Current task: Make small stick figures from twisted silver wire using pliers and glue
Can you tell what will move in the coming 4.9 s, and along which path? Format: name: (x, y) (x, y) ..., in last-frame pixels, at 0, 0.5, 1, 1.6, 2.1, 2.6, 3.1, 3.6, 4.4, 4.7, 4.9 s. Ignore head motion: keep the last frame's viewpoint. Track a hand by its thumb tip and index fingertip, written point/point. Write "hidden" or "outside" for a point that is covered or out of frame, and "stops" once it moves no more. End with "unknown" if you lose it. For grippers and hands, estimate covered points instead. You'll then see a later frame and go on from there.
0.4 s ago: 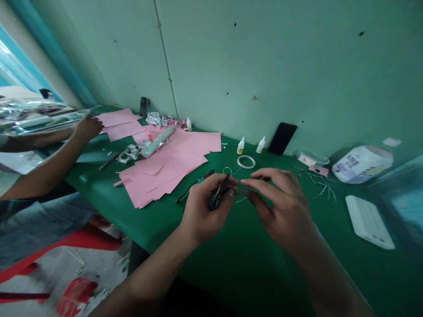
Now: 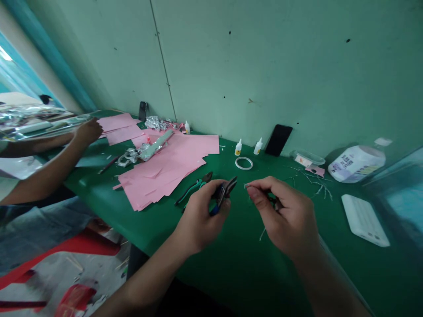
blue-handled needle-nose pliers: (220, 195) (219, 197) (219, 200) (214, 206) (215, 200) stops
twisted silver wire stick figure: (262, 197) (269, 206) (268, 210) (264, 211) (269, 226) (270, 227) (268, 226) (268, 228) (267, 228) stops
left hand: (230, 199)/(233, 187) (209, 196)/(221, 176) (208, 198)/(222, 179) (230, 215)/(226, 213) (213, 192)/(220, 175) (217, 197)/(225, 177) (211, 195)/(224, 174) (216, 197)/(229, 176) (225, 208)/(226, 176) (214, 196)/(225, 173) (215, 195)/(226, 174)
right hand: (251, 188)/(246, 192) (254, 195)/(252, 210) (252, 200)/(250, 209) (251, 203)/(248, 210) (249, 208)/(256, 217) (251, 210)/(258, 219) (248, 209)/(254, 218) (249, 212)/(257, 220) (250, 211)/(261, 218) (250, 212)/(260, 214) (251, 211)/(265, 213)

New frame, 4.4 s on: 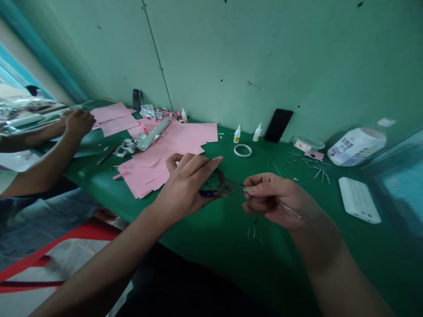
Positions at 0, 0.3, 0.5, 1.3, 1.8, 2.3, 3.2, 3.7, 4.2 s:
twisted silver wire stick figure: (262, 206) (260, 208) (260, 208) (260, 208) (259, 209) (261, 196) (252, 191) (249, 191) (254, 190)
left hand: (223, 191)/(222, 160) (211, 180)/(221, 156) (212, 178)/(222, 157) (213, 181)/(223, 157) (225, 196)/(224, 163) (224, 200)/(214, 167) (236, 196)/(213, 158) (229, 190)/(213, 161) (215, 181)/(210, 155)
right hand: (246, 191)/(257, 197) (246, 192)/(256, 193) (247, 191)/(261, 192) (245, 192)/(251, 194) (247, 193)/(250, 196) (245, 188)/(245, 196) (248, 177)/(243, 181) (247, 180)/(242, 185) (244, 180)/(242, 188)

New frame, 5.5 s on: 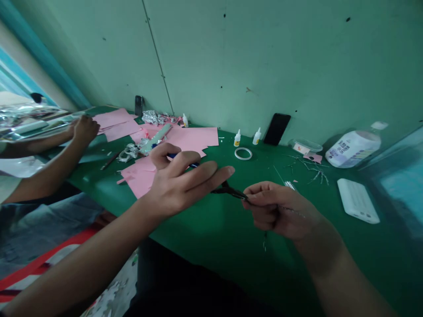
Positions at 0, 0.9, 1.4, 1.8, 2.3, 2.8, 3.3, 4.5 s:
blue-handled needle-nose pliers: (213, 184) (209, 178) (202, 170) (229, 151) (271, 140) (259, 127) (264, 133) (267, 135)
twisted silver wire stick figure: (266, 216) (260, 192) (255, 177) (279, 164) (305, 154) (301, 124) (290, 132) (289, 131)
left hand: (210, 171)/(231, 174) (210, 180)/(215, 160) (212, 174)/(209, 155) (236, 157)/(234, 139) (274, 140)/(279, 122) (268, 126)/(273, 108) (260, 136)/(275, 111) (264, 136)/(275, 118)
right hand: (247, 200)/(250, 209) (249, 174)/(239, 187) (246, 176)/(241, 170) (273, 154)/(266, 151) (304, 141)/(299, 139) (303, 111)/(300, 119) (291, 116)/(291, 115) (291, 113)/(288, 118)

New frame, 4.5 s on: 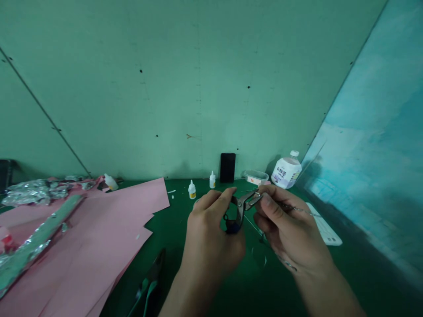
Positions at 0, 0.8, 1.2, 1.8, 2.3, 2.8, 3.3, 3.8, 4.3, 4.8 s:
twisted silver wire stick figure: (269, 221) (277, 209) (279, 209) (284, 254) (282, 257) (284, 259) (283, 259) (270, 237) (276, 214) (275, 214)
left hand: (232, 217)/(236, 186) (236, 218)/(241, 191) (232, 226)/(250, 215) (226, 214)/(239, 185) (227, 214)/(241, 189) (228, 221)/(247, 194) (231, 222)/(247, 193) (233, 216)/(248, 194) (236, 221)/(254, 206) (235, 223)/(251, 221)
right hand: (260, 193)/(256, 195) (263, 197)/(260, 196) (266, 198)/(261, 198) (267, 210)/(269, 213) (265, 214)/(266, 211) (267, 216)/(267, 216) (268, 218)/(268, 218) (259, 198)/(259, 204) (263, 197)/(261, 202) (263, 197)/(260, 199)

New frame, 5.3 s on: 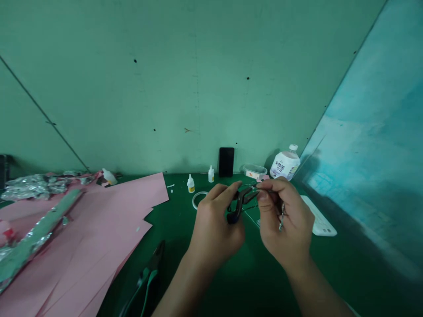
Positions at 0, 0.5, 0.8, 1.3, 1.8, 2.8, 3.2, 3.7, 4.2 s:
blue-handled needle-nose pliers: (236, 206) (234, 206) (233, 206) (232, 206) (231, 205) (231, 205) (226, 203) (228, 203) (232, 207)
left hand: (233, 212)/(243, 181) (229, 210)/(236, 178) (228, 211)/(234, 179) (228, 215)/(248, 211) (231, 213)/(241, 183) (230, 214)/(246, 193) (222, 208)/(231, 177) (221, 207)/(228, 175) (229, 212)/(239, 184)

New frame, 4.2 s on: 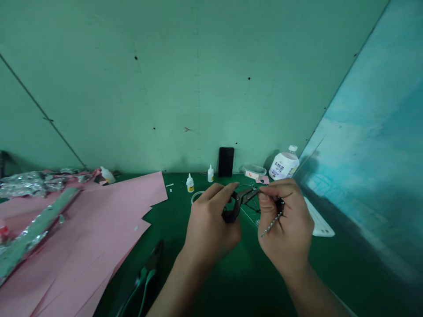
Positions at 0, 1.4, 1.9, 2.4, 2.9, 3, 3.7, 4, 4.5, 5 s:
blue-handled needle-nose pliers: (234, 206) (236, 207) (236, 207) (235, 205) outside outside outside stops
twisted silver wire stick figure: (275, 207) (278, 209) (278, 209) (282, 208) (250, 226) (246, 234) (209, 256) (219, 264) (221, 269) (221, 271)
right hand: (263, 192)/(261, 195) (267, 194)/(267, 199) (266, 195)/(267, 200) (268, 193)/(270, 198) (248, 194)/(246, 201) (246, 196)/(245, 202) (226, 299)/(219, 266) (221, 279)/(219, 276) (220, 294)/(223, 297) (227, 288)/(229, 289)

